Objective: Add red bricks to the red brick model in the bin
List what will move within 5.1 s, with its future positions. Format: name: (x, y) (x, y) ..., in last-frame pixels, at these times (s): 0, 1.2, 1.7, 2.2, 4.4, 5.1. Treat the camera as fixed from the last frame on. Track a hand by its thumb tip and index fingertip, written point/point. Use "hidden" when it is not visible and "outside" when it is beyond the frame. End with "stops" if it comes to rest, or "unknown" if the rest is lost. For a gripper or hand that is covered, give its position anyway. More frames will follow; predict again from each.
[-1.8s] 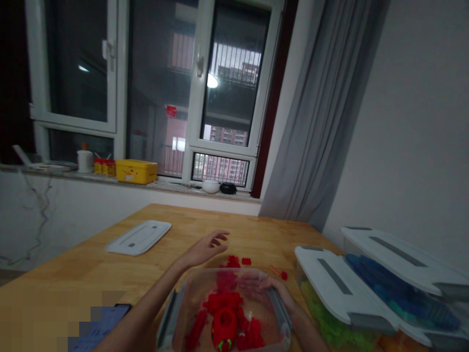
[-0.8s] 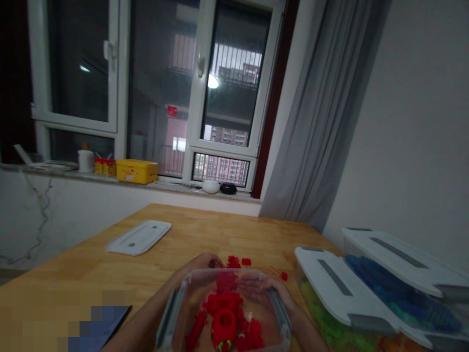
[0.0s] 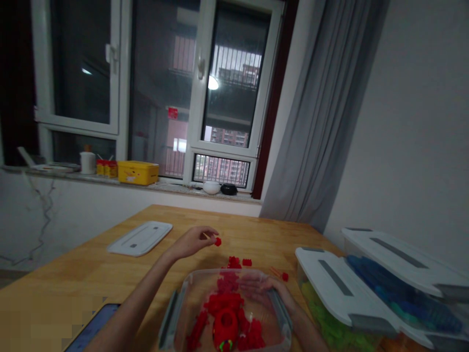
small red brick: (218, 242) (247, 303) hidden hidden hidden hidden
left hand: (217, 240)/(218, 236) (245, 299)/(255, 301) (239, 300)/(252, 302) (247, 286)/(254, 286) (220, 272)/(221, 269) (222, 239)/(223, 237)

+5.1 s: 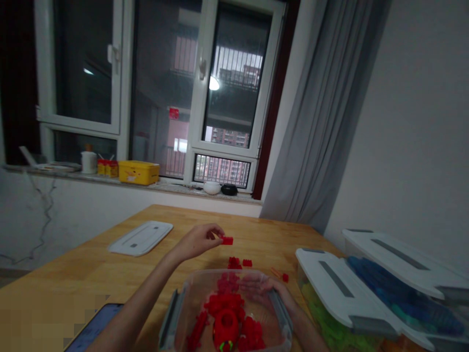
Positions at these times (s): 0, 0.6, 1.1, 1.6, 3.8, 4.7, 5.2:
red rectangular brick: (227, 241) (245, 297) (243, 306) (248, 309) stops
flat red brick: hidden hidden hidden hidden hidden (221, 242) (239, 266)
left hand: (223, 240)/(224, 238) (241, 299)/(249, 297) (243, 310)/(249, 302) (245, 288)/(249, 283) (220, 277)/(223, 278) (224, 245)/(223, 245) (241, 273)/(242, 273)

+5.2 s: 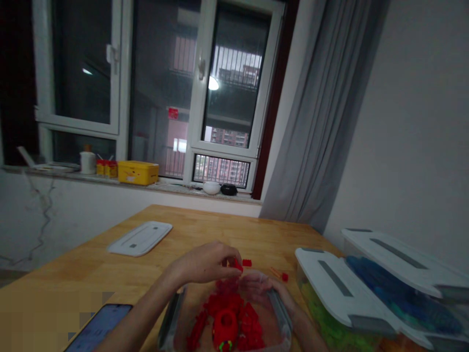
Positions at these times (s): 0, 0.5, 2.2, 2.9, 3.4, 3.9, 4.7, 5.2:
flat red brick: (238, 266) (238, 297) hidden hidden hidden hidden hidden hidden
pink branching toy piece: hidden hidden hidden hidden (227, 269) (228, 303) (227, 319) (227, 319)
left hand: (241, 273)/(242, 273) (233, 301)/(240, 301) (211, 290)/(206, 287) (208, 273)/(216, 269) (226, 267)/(230, 261) (231, 306)/(242, 296) (235, 297)/(245, 288) (214, 272)/(221, 269)

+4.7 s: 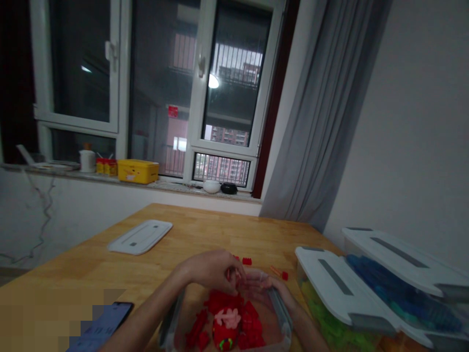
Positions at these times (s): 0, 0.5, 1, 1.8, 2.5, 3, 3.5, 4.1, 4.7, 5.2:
small red brick: hidden hidden hidden hidden (222, 251) (238, 270) (243, 294) hidden hidden hidden
left hand: (235, 295)/(245, 286) (214, 270)/(222, 267) (209, 284)/(213, 285) (208, 279)/(212, 279) (223, 257)/(221, 254) (240, 277)/(238, 274) (243, 305)/(240, 297) (244, 297)/(239, 291) (212, 258)/(211, 258) (203, 289)/(208, 288)

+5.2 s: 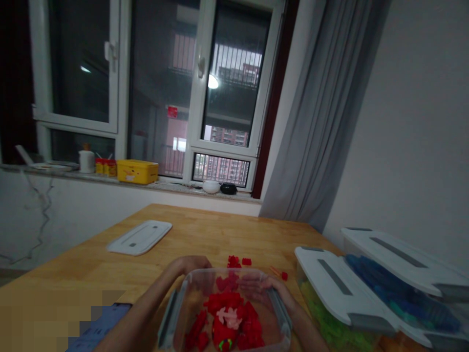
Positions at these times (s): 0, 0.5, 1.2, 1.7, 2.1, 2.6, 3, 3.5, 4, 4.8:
tiny pink toy piece: hidden hidden hidden (218, 258) (234, 283) (232, 292) (235, 294) hidden hidden hidden

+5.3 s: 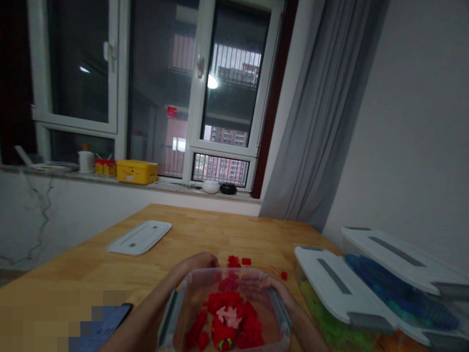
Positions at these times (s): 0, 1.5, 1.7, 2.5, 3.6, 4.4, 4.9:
red square brick: hidden (233, 279) (236, 297) hidden hidden hidden hidden
red stepped brick: hidden hidden hidden hidden hidden (215, 259) (225, 251)
left hand: (212, 278)/(215, 280) (229, 280)/(233, 277) (230, 297)/(237, 297) (235, 249)/(243, 239) unknown

